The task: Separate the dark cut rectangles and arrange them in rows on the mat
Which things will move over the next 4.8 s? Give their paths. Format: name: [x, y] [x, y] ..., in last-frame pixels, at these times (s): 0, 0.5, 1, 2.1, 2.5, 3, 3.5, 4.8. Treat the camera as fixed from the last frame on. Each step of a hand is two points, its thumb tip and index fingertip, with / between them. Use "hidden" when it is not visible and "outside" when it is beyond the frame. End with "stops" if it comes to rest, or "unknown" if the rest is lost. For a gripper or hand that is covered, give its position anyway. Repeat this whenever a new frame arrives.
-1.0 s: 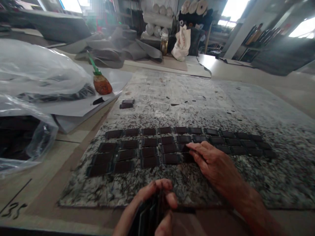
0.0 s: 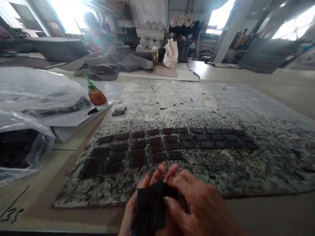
stack of dark rectangles: [149, 208] [157, 201] [158, 194] [160, 208] [164, 194] [165, 191] [162, 206] [168, 187]
dark cut rectangle: [170, 192] [197, 153] [190, 153] [192, 153] stops
dark cut rectangle: hidden hidden hidden [171, 205] [212, 158] [209, 152] stops
left hand: [156, 176]/[164, 167] [159, 171]/[170, 165] [162, 170]/[169, 164] [161, 169]/[177, 161] [158, 167]/[179, 163] [163, 168]/[177, 165] [161, 169]/[178, 164] [159, 162]/[187, 162]
right hand: [170, 199]/[165, 191] [199, 150]/[199, 154] [192, 150]/[190, 152] [180, 203]/[170, 192] [219, 154]/[223, 157] [215, 147]/[216, 148] [213, 156]/[214, 152] [233, 146]/[233, 146]

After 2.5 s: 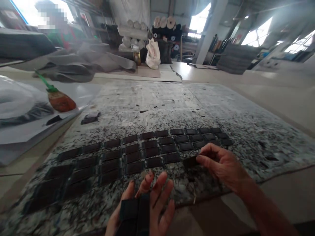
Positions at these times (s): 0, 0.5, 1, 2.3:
stack of dark rectangles: [134, 216] [135, 213] [132, 233] [142, 205]
dark cut rectangle: [191, 162] [189, 155] stops
left hand: [133, 181]/[153, 175] [137, 182]/[151, 178] [136, 184]/[153, 176] [135, 175]/[162, 172]
right hand: [196, 158]/[200, 160] [193, 150]/[195, 150] [191, 160]/[192, 156] [210, 146]/[211, 146]

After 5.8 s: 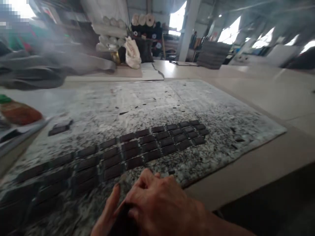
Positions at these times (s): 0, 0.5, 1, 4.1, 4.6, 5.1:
stack of dark rectangles: [123, 222] [128, 221] [134, 220] hidden hidden hidden
right hand: [129, 217]/[129, 209] [121, 214]/[129, 195] [147, 187]/[137, 190] [205, 142]/[200, 141] unknown

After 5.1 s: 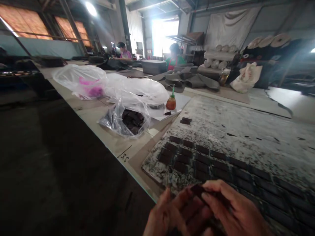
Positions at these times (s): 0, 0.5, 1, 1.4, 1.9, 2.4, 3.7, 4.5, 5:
dark cut rectangle: hidden hidden hidden hidden hidden [172, 185] [179, 178] [177, 177] [178, 175]
left hand: [172, 188]/[192, 192] [135, 189]/[144, 192] [136, 188]/[143, 191] [136, 187]/[144, 191] [138, 174]/[143, 175] [150, 175]/[155, 176] [167, 197]/[164, 189] [165, 194]/[163, 187] [167, 193]/[163, 187]

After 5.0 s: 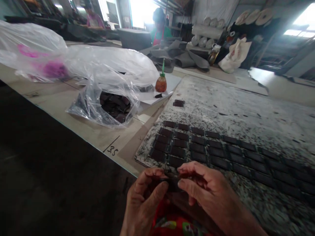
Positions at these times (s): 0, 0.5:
dark cut rectangle: [172, 183] [199, 168]
left hand: [167, 183]/[162, 176] [163, 176]/[161, 174]
right hand: [181, 181]/[177, 178] [207, 168]/[204, 168]

